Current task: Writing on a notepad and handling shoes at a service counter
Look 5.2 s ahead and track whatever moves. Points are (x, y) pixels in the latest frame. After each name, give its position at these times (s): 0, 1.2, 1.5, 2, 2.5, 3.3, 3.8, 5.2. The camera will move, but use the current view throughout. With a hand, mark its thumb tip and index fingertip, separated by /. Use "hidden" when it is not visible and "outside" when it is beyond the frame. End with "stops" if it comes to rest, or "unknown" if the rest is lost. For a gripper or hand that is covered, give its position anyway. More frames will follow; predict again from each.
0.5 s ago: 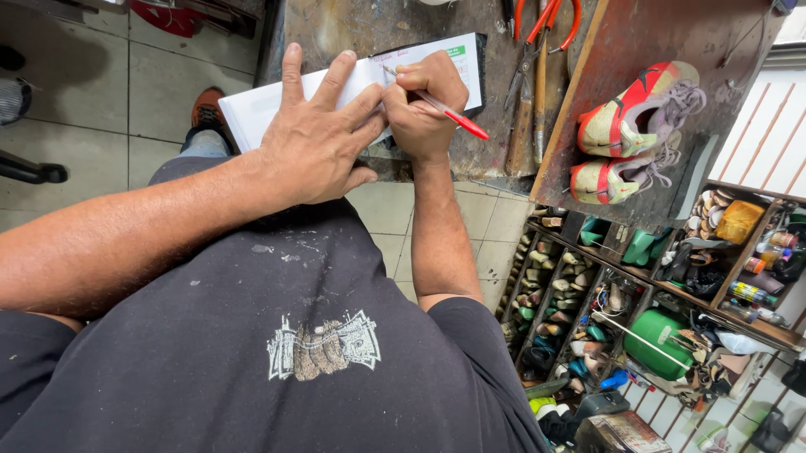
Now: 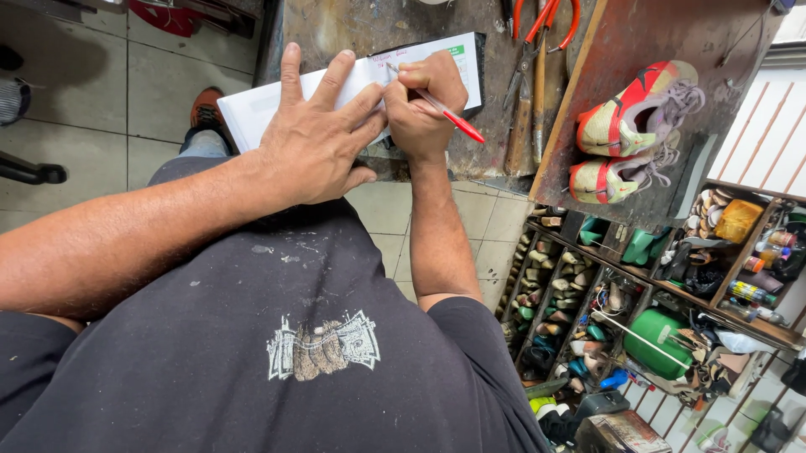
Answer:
red and clear ballpoint pen: (438, 106) (456, 96) (451, 97) (452, 98) (474, 99) (474, 97) (477, 97) (485, 98)
left hand: (373, 178)/(383, 108) (375, 178)/(385, 108) (373, 178)/(385, 107) (373, 179)/(385, 109) (378, 177)/(388, 111) (384, 174)/(397, 106) stops
right hand: (404, 83)/(403, 87) (416, 72)/(419, 81) (415, 75)/(416, 84) (419, 79)/(419, 85) (430, 74)/(434, 79) (429, 67)/(439, 78) (430, 69)/(440, 78) (443, 67)/(447, 75)

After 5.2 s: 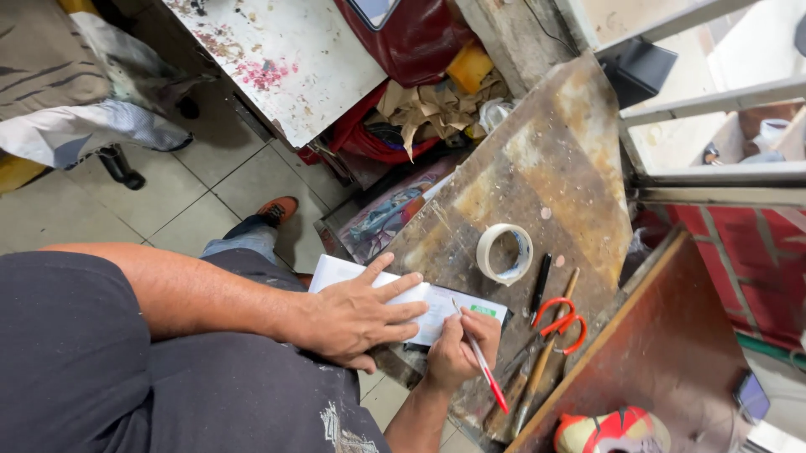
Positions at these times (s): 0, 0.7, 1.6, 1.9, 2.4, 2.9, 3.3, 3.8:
left hand: (370, 375)/(415, 327) (391, 362)/(416, 328) (374, 373)/(416, 324) (369, 372)/(411, 326) (366, 366)/(407, 322) (364, 361)/(401, 321) (368, 369)/(414, 327) (396, 99)/(393, 72)

